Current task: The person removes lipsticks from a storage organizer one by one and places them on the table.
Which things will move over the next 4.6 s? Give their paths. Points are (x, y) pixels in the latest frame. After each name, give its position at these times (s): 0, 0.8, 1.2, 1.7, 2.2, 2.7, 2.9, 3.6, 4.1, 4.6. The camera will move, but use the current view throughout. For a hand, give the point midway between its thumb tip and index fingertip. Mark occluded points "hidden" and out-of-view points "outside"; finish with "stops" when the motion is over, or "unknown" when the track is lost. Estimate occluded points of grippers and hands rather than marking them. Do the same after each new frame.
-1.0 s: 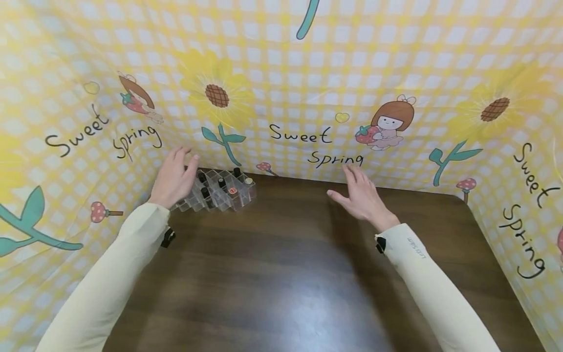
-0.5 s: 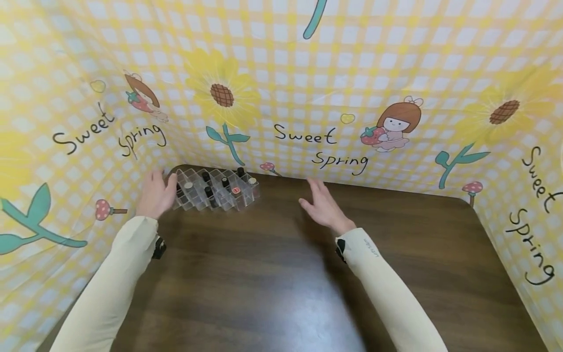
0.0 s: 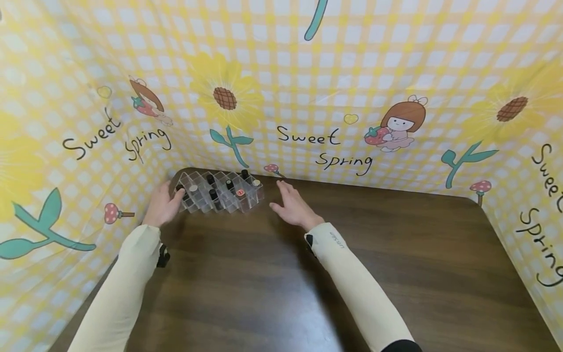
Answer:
clear lipstick organizer: (219, 192) (221, 191) (220, 192) (220, 192) (221, 192) (221, 193) (221, 193) (222, 193) (228, 195) (233, 198)
lipstick with cream-white top: (256, 184) (257, 185) (256, 185) (256, 184) (257, 185) (258, 185) (257, 185) (259, 185) (264, 188) (270, 190)
left hand: (168, 183) (175, 184) (176, 184) (173, 183) (177, 183) (176, 183) (177, 183) (179, 183) (185, 186) (192, 191)
right hand: (265, 191) (253, 188) (248, 187) (247, 188) (248, 189) (249, 188) (249, 188) (250, 187) (255, 187) (260, 189)

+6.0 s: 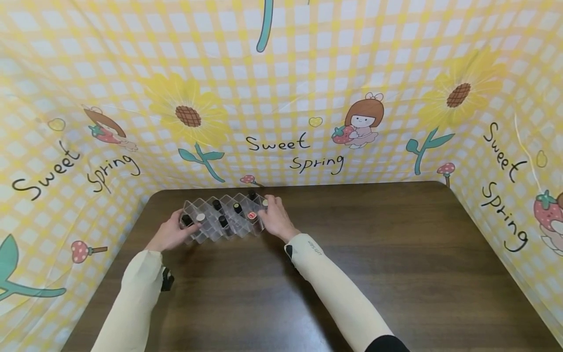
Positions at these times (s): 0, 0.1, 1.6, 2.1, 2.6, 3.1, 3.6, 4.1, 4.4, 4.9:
clear lipstick organizer: (226, 218) (227, 218) (241, 220) (245, 220) (250, 220) (255, 221) (263, 221) (271, 221) (276, 222) (283, 222)
lipstick with cream-white top: (265, 203) (266, 203) (279, 206) (283, 206) (289, 206) (294, 207) (302, 207) (309, 208) (315, 208) (323, 210)
left hand: (184, 216) (184, 216) (201, 212) (205, 213) (211, 213) (217, 214) (224, 215) (232, 215) (237, 216) (245, 217)
right hand: (254, 202) (255, 201) (267, 204) (271, 205) (277, 204) (282, 205) (289, 206) (297, 206) (303, 207) (310, 208)

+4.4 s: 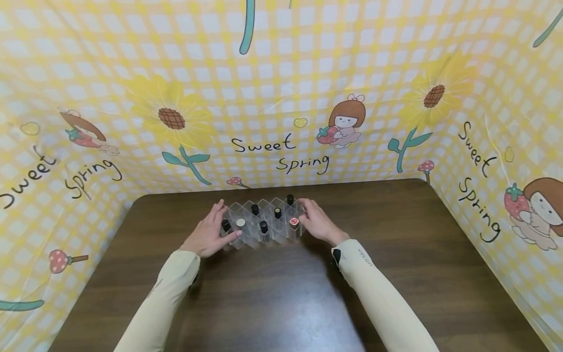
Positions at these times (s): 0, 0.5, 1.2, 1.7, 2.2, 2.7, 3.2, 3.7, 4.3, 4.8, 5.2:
clear lipstick organizer: (264, 223) (271, 223) (280, 224) (285, 225) (288, 225) (290, 226) stops
lipstick with cream-white top: (303, 208) (310, 210) (321, 211) (326, 211) (330, 212) (331, 213) (332, 214) stops
left hand: (225, 219) (232, 219) (242, 218) (247, 218) stops
right hand: (290, 207) (297, 208) (306, 209) (311, 209) (314, 210) (316, 211) (317, 212) (318, 213) (319, 214) (326, 209) (332, 207)

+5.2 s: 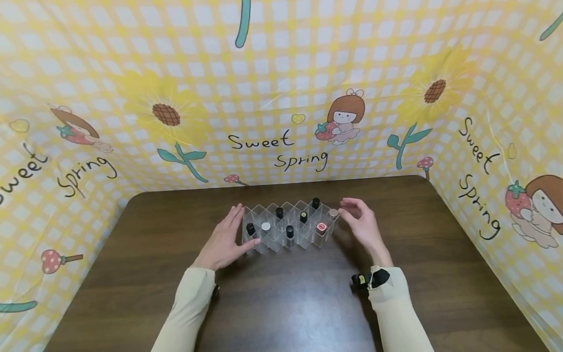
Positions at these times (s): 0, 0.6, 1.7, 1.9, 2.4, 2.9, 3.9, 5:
right hand: (331, 205) (323, 213) (321, 213) (321, 213) (321, 212) (321, 213) (322, 210) (323, 204)

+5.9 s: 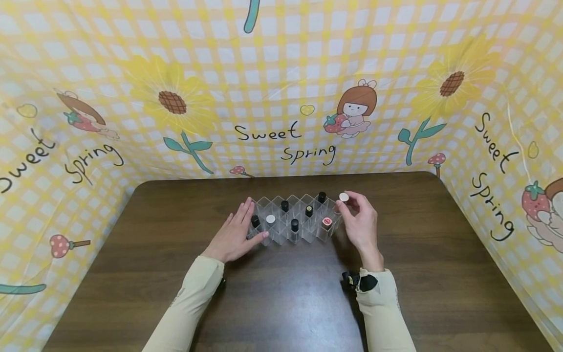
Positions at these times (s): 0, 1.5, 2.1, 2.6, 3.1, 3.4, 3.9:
lipstick with cream-white top: (344, 199) (349, 195) (337, 204) (323, 208) (309, 214) (299, 219) (286, 227)
right hand: (330, 198) (335, 195) (323, 204) (309, 209) (295, 215) (287, 220) (273, 228)

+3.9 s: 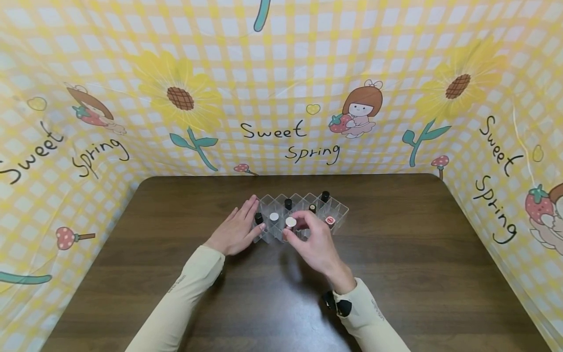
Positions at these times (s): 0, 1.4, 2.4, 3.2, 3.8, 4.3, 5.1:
lipstick with cream-white top: (290, 225) (272, 247) (269, 252) stops
right hand: (277, 226) (260, 247) (258, 251) (258, 252) (258, 248) (269, 228) (315, 183)

